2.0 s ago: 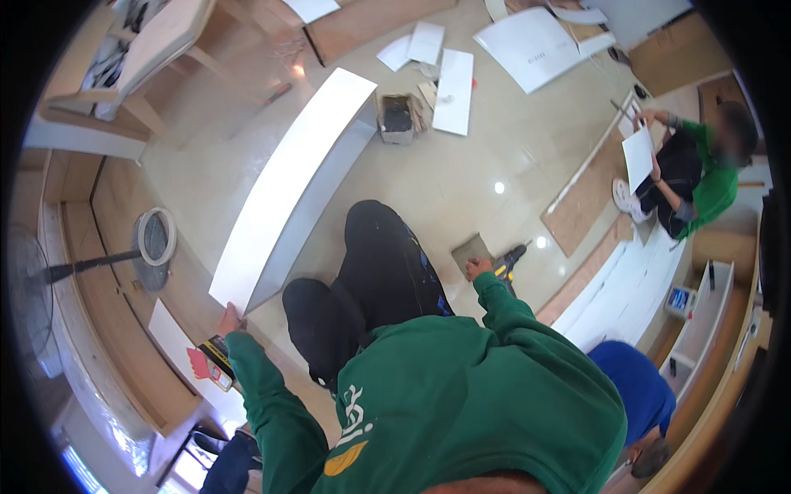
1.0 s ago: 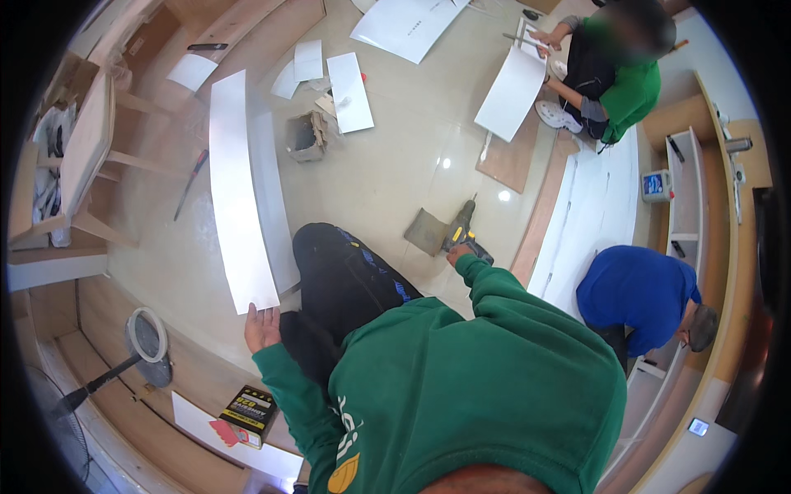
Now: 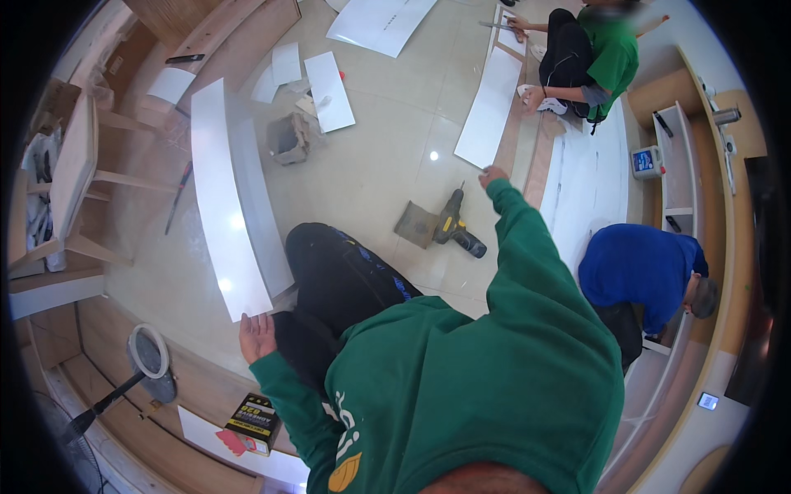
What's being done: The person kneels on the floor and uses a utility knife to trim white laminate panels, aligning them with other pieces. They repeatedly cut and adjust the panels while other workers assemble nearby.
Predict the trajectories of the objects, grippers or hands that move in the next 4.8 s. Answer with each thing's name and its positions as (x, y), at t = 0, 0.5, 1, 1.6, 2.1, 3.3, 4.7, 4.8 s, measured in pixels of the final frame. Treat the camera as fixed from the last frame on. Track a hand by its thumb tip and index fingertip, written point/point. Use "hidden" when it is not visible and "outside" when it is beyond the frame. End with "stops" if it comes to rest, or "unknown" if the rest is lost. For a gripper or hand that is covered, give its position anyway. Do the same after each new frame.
wooden drawer with white laminate: (229, 200) (231, 196) (230, 197) (231, 197) (229, 195) (230, 233) stops
black and yellow utility knife: hidden hidden hidden (449, 9) (449, 9) (217, 355) (229, 318) (228, 321)
left hand: (241, 315)/(247, 309) (244, 319)/(249, 315) (244, 317)/(250, 315) (245, 319)/(250, 316) (245, 321)/(250, 317) (265, 332)/(263, 333) (280, 366)/(281, 365) (280, 366)/(281, 365)
right hand: (478, 177)/(483, 170) (504, 128)/(508, 118) (511, 71)/(517, 54) (515, 102)/(521, 89) (503, 100)/(514, 81) (257, 273)/(259, 268) (249, 275)/(235, 253) (248, 276)/(237, 256)

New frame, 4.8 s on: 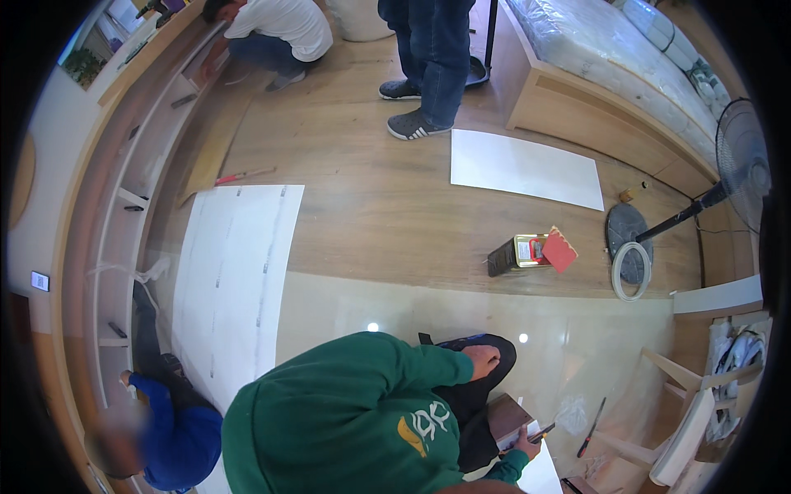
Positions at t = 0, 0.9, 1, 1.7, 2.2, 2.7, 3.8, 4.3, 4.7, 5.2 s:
wooden drawer with white laminate: (531, 454) (531, 454) (531, 454) (541, 453) (549, 441) (543, 450) (541, 455) stops
black and yellow utility knife: (540, 433) (549, 435) (555, 436) (566, 412) (553, 412) (551, 408) (552, 406) (557, 415) (555, 411) (551, 409)
left hand: (497, 362)/(496, 358) (509, 373)/(508, 370) (515, 392)/(514, 390) (513, 426)/(511, 424) (539, 421)/(537, 421) (526, 437)/(526, 437) (526, 435)/(527, 434) (521, 425)/(514, 426) (515, 426)/(511, 429) (509, 428)/(505, 432)
right hand: (524, 426)/(533, 433) (541, 438)/(533, 437) (538, 443)/(531, 440) (525, 437)/(522, 442) (522, 436)/(523, 439) (517, 437)/(520, 440) (508, 435)/(510, 440) (518, 441)/(517, 447) (514, 439)/(512, 444) (510, 438)/(509, 444)

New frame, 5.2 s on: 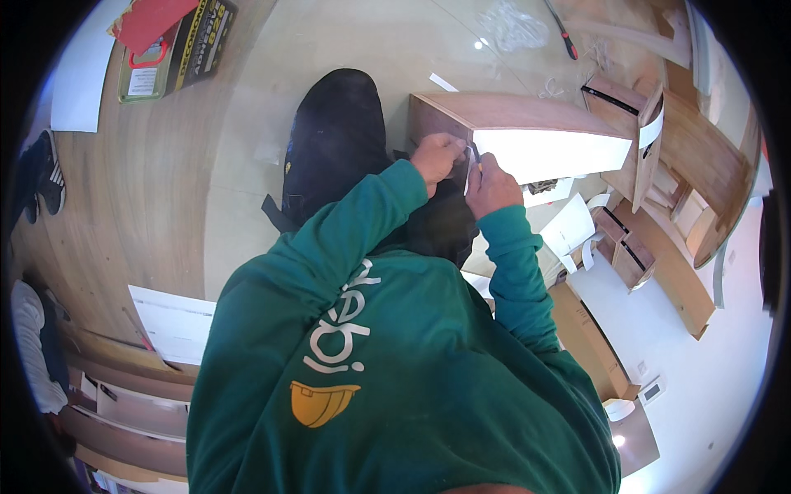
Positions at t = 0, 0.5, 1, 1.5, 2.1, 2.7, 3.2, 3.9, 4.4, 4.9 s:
black and yellow utility knife: (477, 157) (474, 154) (477, 148) (477, 146) (476, 153) (471, 156) (471, 167) (469, 181) stops
thin curled white laminate strip: (468, 161) (467, 152) (468, 147) (470, 146) (469, 150) (460, 155) (457, 159) (454, 170) stops
left hand: (461, 142)/(464, 148) (460, 133)/(465, 142) (462, 134)/(463, 142) (466, 137)/(466, 145) (459, 141)/(460, 149) (454, 149)/(455, 155) (448, 153)/(448, 157) (441, 167)/(434, 172) (435, 165)/(428, 164) (424, 168)/(421, 162)
right hand: (474, 167)/(483, 171) (475, 164)/(482, 167) (476, 159)/(484, 163) (474, 164)/(484, 167) (471, 166)/(480, 167) (468, 168)/(477, 170) (468, 179)/(477, 180) (466, 193)/(475, 193) stops

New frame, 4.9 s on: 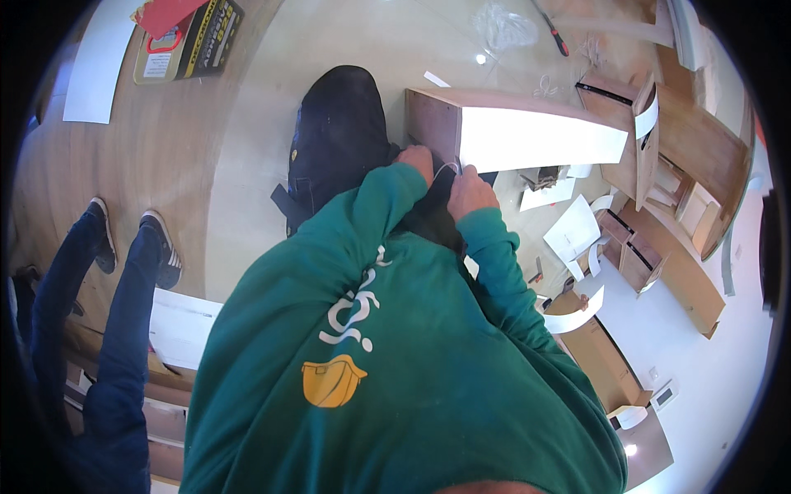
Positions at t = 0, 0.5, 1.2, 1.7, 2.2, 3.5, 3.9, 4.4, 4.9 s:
wooden drawer with white laminate: (526, 128) (526, 128) (526, 128) (526, 128) (533, 141) (503, 96) (491, 77) (497, 88) (494, 77)
black and yellow utility knife: (460, 167) (462, 175) (463, 177) (467, 161) (470, 144) (456, 191) (517, 167) (521, 204) (545, 168)
thin curled white laminate strip: (446, 167) (452, 165) (451, 168) (440, 178) (393, 118) (388, 141) (444, 166) (555, 106) (553, 105)
left hand: (422, 163)/(419, 159) (446, 172)/(442, 172) (427, 174)/(434, 170) (421, 175)/(423, 173) (398, 132)/(395, 115) (404, 160)/(385, 156) (440, 182)/(430, 176) (550, 120)/(542, 97) (541, 76)/(508, 59)
right hand: (457, 179)/(466, 182) (460, 187)/(469, 192) (460, 187)/(469, 190) (457, 185)/(465, 188) (454, 156)/(477, 150) (446, 191)/(452, 180) (494, 168)/(499, 160) (519, 189)/(512, 192) (539, 160)/(536, 167)

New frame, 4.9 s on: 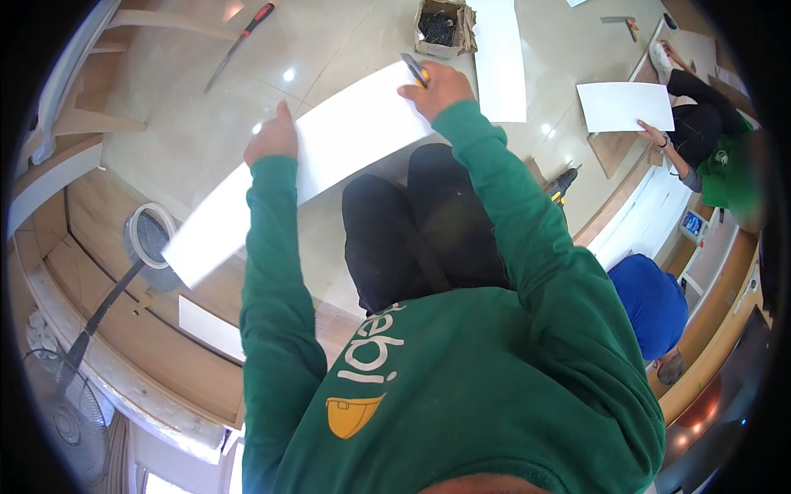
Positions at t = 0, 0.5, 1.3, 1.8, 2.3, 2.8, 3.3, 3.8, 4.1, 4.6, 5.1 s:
wooden drawer with white laminate: (303, 161) (298, 153) (275, 134) (272, 125) (271, 119) (271, 120) stops
black and yellow utility knife: (418, 72) (421, 65) (365, 73) (374, 79) (365, 79) (363, 75) (369, 82) (368, 78) (372, 81) (379, 86) (397, 96)
left hand: (284, 106)/(282, 133) (338, 67)/(338, 90) (324, 72)/(324, 96) (327, 74)/(331, 96) stops
right hand: (402, 91)/(419, 84) (400, 82)/(409, 72) (358, 79)/(366, 62) (384, 93)/(388, 83) (381, 94)/(380, 84) (377, 87)/(379, 82) (382, 92)/(384, 87) (384, 89)/(385, 85) (386, 90)/(388, 86) (390, 95)/(393, 90) (407, 109)/(410, 98)

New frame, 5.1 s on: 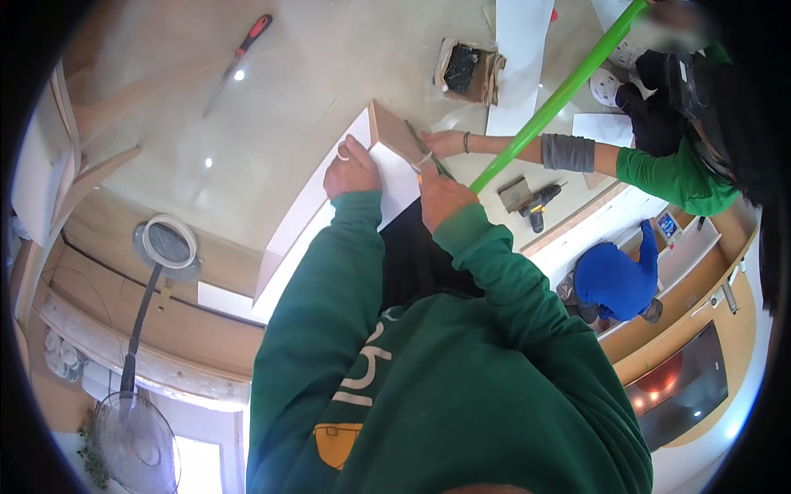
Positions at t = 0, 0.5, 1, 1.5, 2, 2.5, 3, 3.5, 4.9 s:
black and yellow utility knife: (418, 174) (402, 167) (396, 157) (407, 174) (407, 172) (410, 174) (413, 173) (422, 186) (431, 192)
right hand: (426, 190)/(429, 177) (405, 175)/(413, 164) (394, 169)/(398, 141) (415, 188)/(421, 181) (419, 188)/(420, 181) (420, 185)/(422, 178) (422, 181)/(424, 173) (427, 191)/(432, 189) (441, 200)/(442, 197)

